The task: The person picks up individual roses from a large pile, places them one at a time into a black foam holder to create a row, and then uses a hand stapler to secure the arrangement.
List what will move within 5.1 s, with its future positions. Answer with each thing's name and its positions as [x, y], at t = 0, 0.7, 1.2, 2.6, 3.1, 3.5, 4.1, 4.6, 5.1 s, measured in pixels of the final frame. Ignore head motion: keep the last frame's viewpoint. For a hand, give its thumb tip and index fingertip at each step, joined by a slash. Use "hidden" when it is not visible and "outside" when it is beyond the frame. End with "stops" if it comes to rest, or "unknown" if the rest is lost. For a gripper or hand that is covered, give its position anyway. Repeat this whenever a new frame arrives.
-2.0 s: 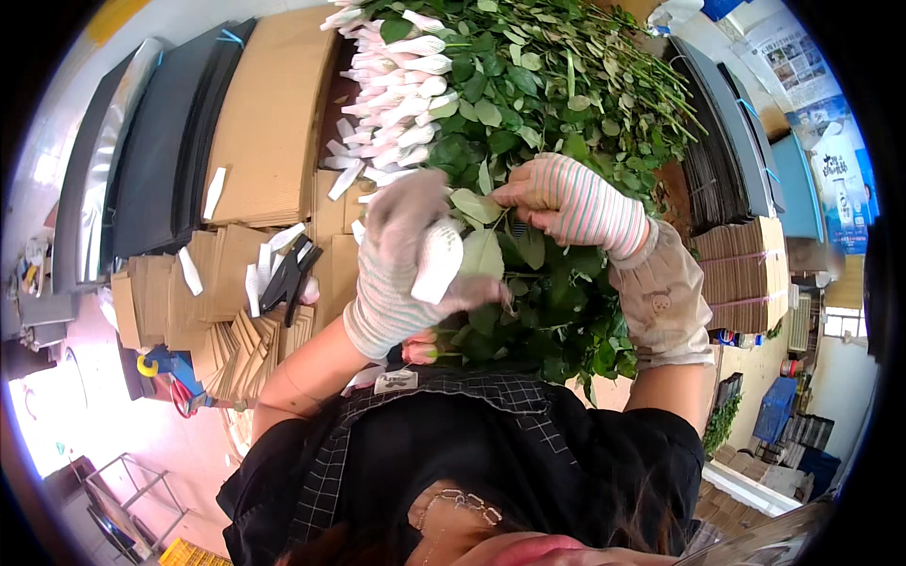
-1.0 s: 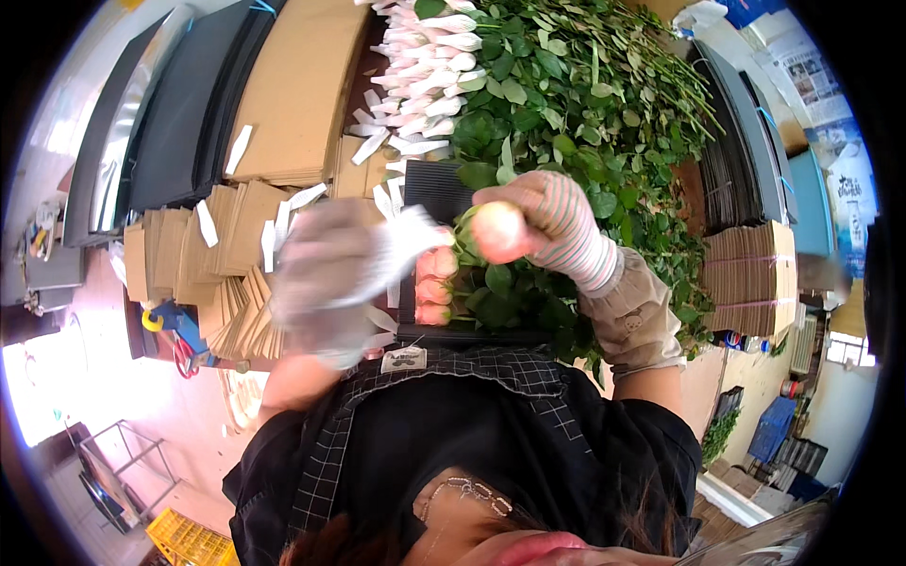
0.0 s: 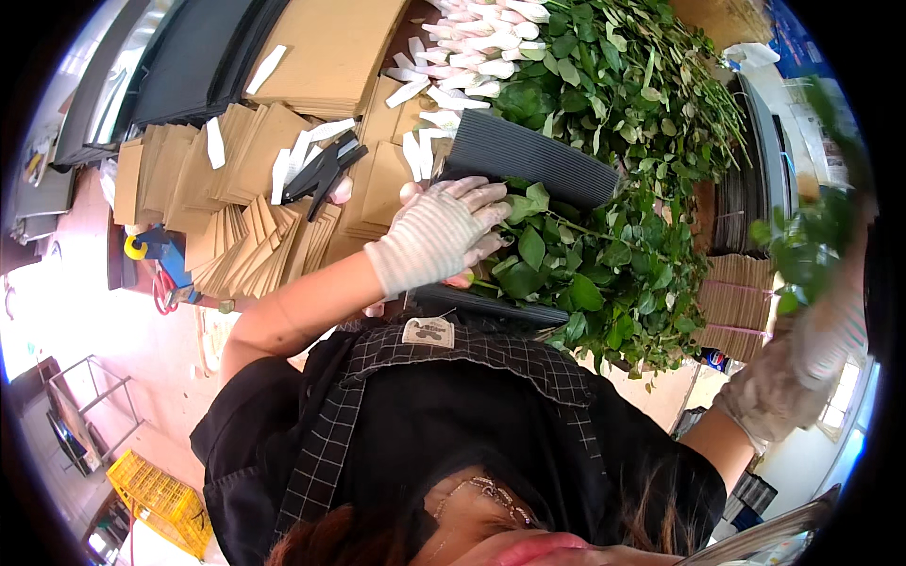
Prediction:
pink rose with leafy stem: [531, 193] [481, 199] [480, 190] [484, 189] [484, 200] [482, 190] hidden hidden hidden
small brown cardboard piece: hidden hidden hidden hidden hidden hidden [187, 257] [215, 270] [286, 249]
left hand: [488, 243]/[495, 203] [481, 270]/[489, 232] [478, 265]/[494, 228] [482, 261]/[478, 232] [473, 284]/[477, 240] [475, 277]/[485, 239] [512, 254]/[516, 211] [490, 290]/[492, 252] [496, 260]/[505, 225]

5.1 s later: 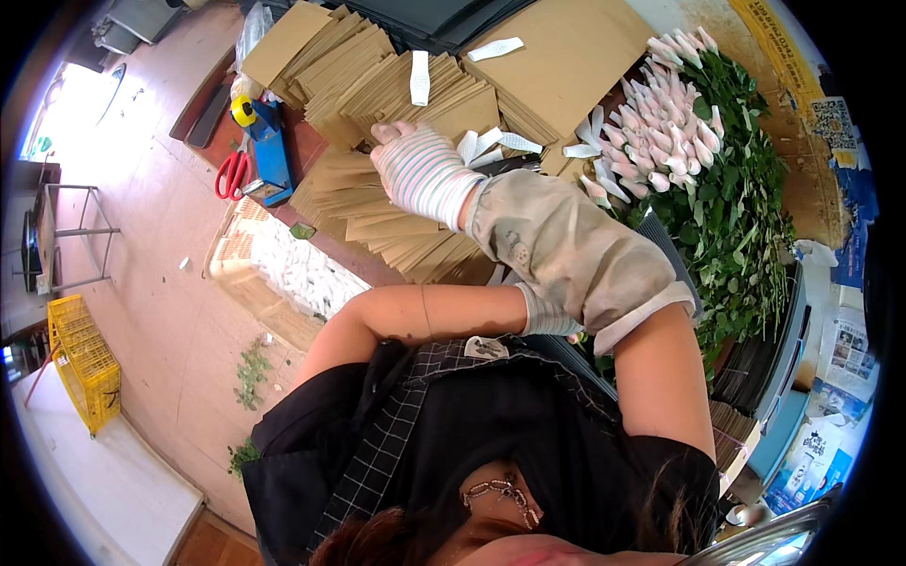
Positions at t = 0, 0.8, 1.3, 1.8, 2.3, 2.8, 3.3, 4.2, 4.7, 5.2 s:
small brown cardboard piece: [463, 227] [679, 313] [605, 303] [605, 326] [618, 351] [618, 351] hidden hidden hidden hidden
black corrugated wrapper with clear film: [662, 248] [662, 248] [662, 248] [617, 274] [618, 317] [615, 340] [597, 329] [595, 312] [595, 309] [588, 308]
black hand stapler: [507, 175] [507, 175] [507, 175] [507, 175] [507, 175] [507, 175] [507, 175] [514, 179] [547, 205] [485, 236]
left hand: [588, 328]/[604, 304] [570, 326]/[593, 298] [580, 292]/[603, 265] [560, 350]/[593, 314] [579, 338]/[636, 311] [567, 339]/[619, 320] [591, 318]/[596, 312] [515, 217]/[502, 168] [520, 224]/[531, 214] [468, 277]/[497, 276]
right hand: [391, 172]/[389, 155] [663, 329]/[651, 322] [596, 321]/[589, 320] [626, 314]/[628, 287] [606, 331]/[606, 319] [578, 378]/[594, 361] [592, 339]/[608, 329] [596, 321]/[611, 322] [600, 325]/[611, 324] [606, 331]/[618, 331]

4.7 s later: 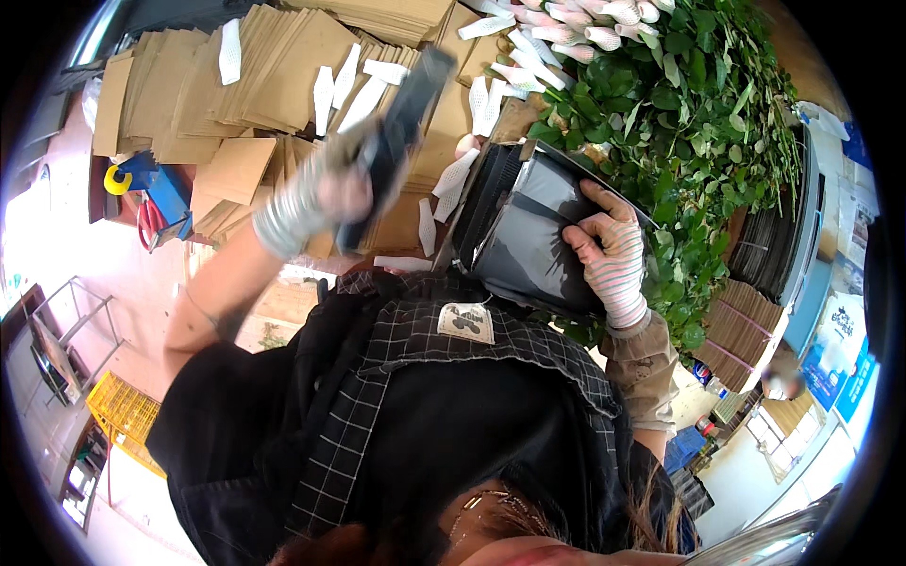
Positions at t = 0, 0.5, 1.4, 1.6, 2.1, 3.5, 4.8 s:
black hand stapler: [396, 141] [334, 213] [482, 216] [473, 220] [454, 215] [399, 252] [672, 377]
left hand: [369, 182]/[417, 139] [343, 264]/[397, 233] [438, 251]/[447, 214] [436, 249]/[445, 205] [407, 224]/[435, 170] [370, 246]/[396, 186] [590, 280]/[606, 230]
right hand: [567, 238]/[581, 234] [575, 244]/[592, 240] [572, 237]/[585, 235] [571, 238]/[583, 235] [578, 248]/[591, 215] [591, 235]/[605, 203] [604, 384]/[642, 316]

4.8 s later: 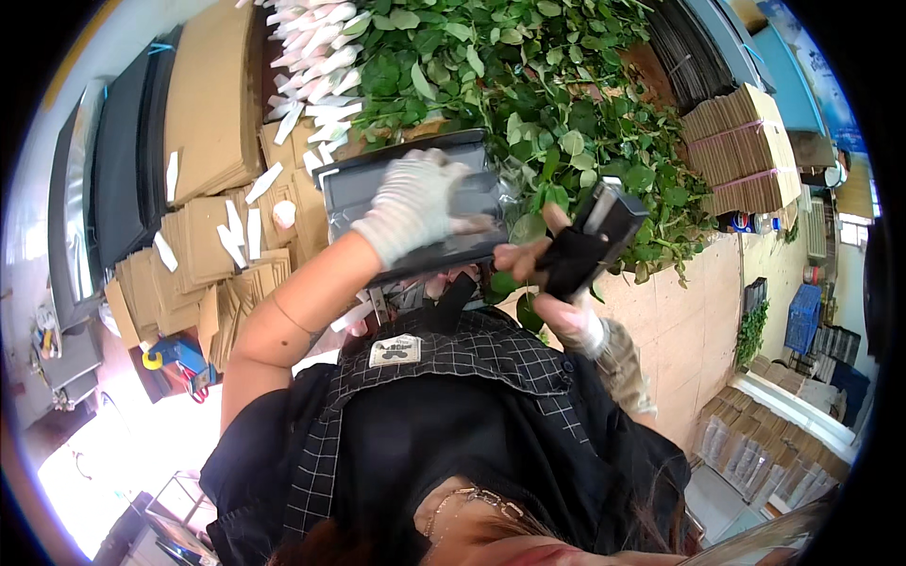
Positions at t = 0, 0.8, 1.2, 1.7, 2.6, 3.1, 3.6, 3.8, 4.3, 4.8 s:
black corrugated wrapper with clear film: [413, 205] [416, 219] [419, 236] [416, 218] [412, 206] stops
black hand stapler: [592, 241] [565, 203] [560, 218] [544, 232] [569, 214] [290, 353] [262, 326] [225, 280] hidden hidden
left hand: [484, 225]/[468, 175] [490, 195]/[486, 174] [469, 191]/[492, 186] [492, 199]/[497, 191] [421, 286]/[437, 231] [288, 354]/[300, 331] [275, 336]/[272, 325] [228, 288]/[228, 285] [243, 350]/[238, 343] [255, 378]/[256, 370]
right hand: [536, 307]/[542, 214] [559, 246]/[590, 202] [565, 260]/[590, 213] [588, 265]/[562, 234] [560, 261]/[561, 245] [539, 194]/[537, 161] [580, 191]/[586, 153] [494, 228]/[486, 197] [185, 363]/[193, 355] [192, 355]/[197, 353]

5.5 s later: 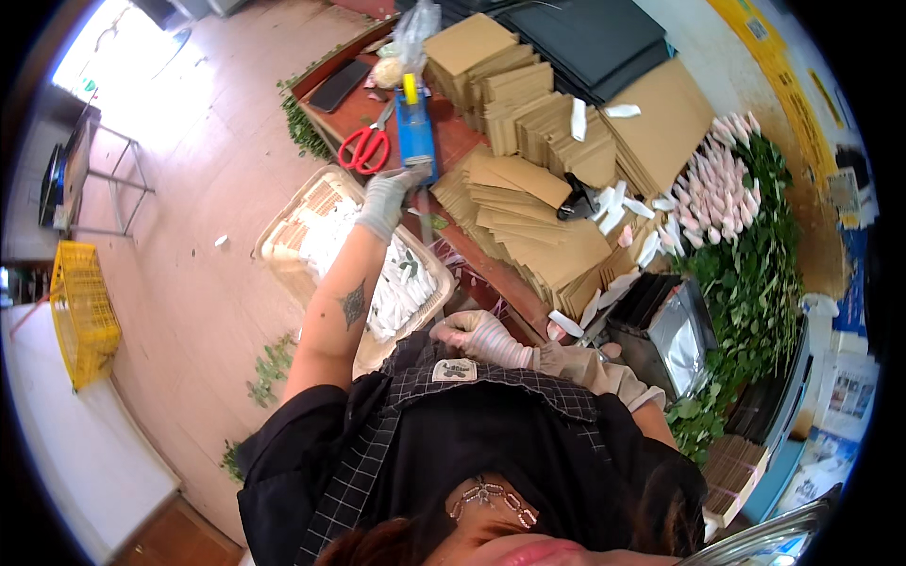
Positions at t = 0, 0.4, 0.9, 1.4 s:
strip of clear tape: [426, 241] [568, 311] [690, 379] [664, 380]
left hand: [422, 167]/[421, 172] [518, 172]/[511, 185] [699, 318]/[693, 318] [664, 316]/[669, 307]
right hand: [439, 336]/[434, 337] [572, 366]/[561, 360] [698, 426]/[688, 421] [684, 430]/[675, 427]

